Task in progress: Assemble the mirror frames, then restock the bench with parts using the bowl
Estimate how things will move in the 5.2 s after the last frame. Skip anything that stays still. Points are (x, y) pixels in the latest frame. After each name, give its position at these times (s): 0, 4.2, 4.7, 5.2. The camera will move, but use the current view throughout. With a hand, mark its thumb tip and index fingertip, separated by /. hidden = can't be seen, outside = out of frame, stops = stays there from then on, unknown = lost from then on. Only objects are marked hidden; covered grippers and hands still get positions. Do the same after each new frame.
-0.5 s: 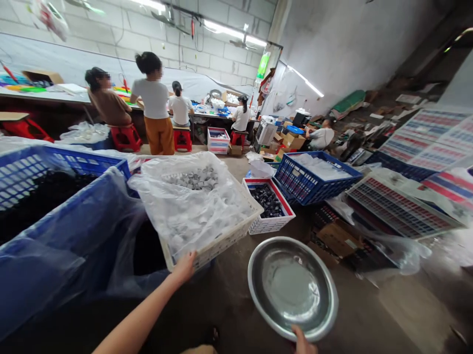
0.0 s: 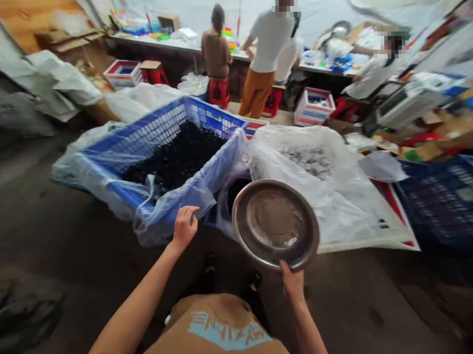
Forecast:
steel bowl: (275, 224) hidden hidden (62, 117)
large blue crate of black parts: (169, 162) (193, 165) (180, 161) (172, 156)
left hand: (191, 216)/(198, 210) (127, 180)/(134, 174) (76, 169)/(85, 169) outside

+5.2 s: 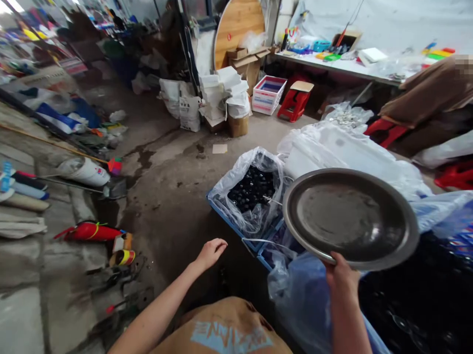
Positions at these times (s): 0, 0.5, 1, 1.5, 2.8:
steel bowl: (350, 218) (285, 180) (276, 168) (263, 179) hidden
clear plastic crate liner: (251, 192) (251, 192) (251, 192) (251, 190) (245, 174)
left hand: (226, 245)/(228, 247) (197, 205)/(198, 206) (227, 168)/(225, 167) (252, 156)/(252, 158) (236, 162)/(237, 163)
right hand: (331, 247)/(340, 247) (282, 195)/(298, 197) (272, 176)/(283, 173) (257, 183)/(265, 188) unknown

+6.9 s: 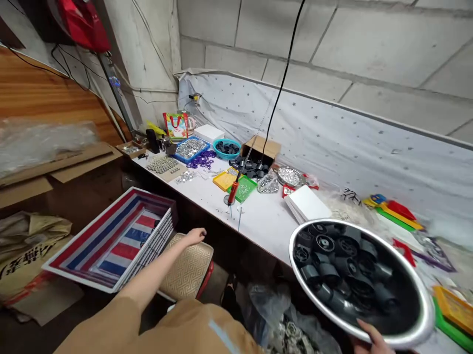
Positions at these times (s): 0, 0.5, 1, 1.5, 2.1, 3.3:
steel bowl: hidden (296, 165) (257, 135) (238, 134) (238, 130) (235, 123)
batch of black plastic cylindrical parts: hidden (292, 166) (255, 138) (239, 138) (233, 142) (227, 143)
left hand: (205, 241)/(208, 240) (215, 203)/(217, 203) (212, 149)/(214, 151) (228, 136)/(226, 134) (230, 144)/(225, 140) (227, 154)/(230, 146)

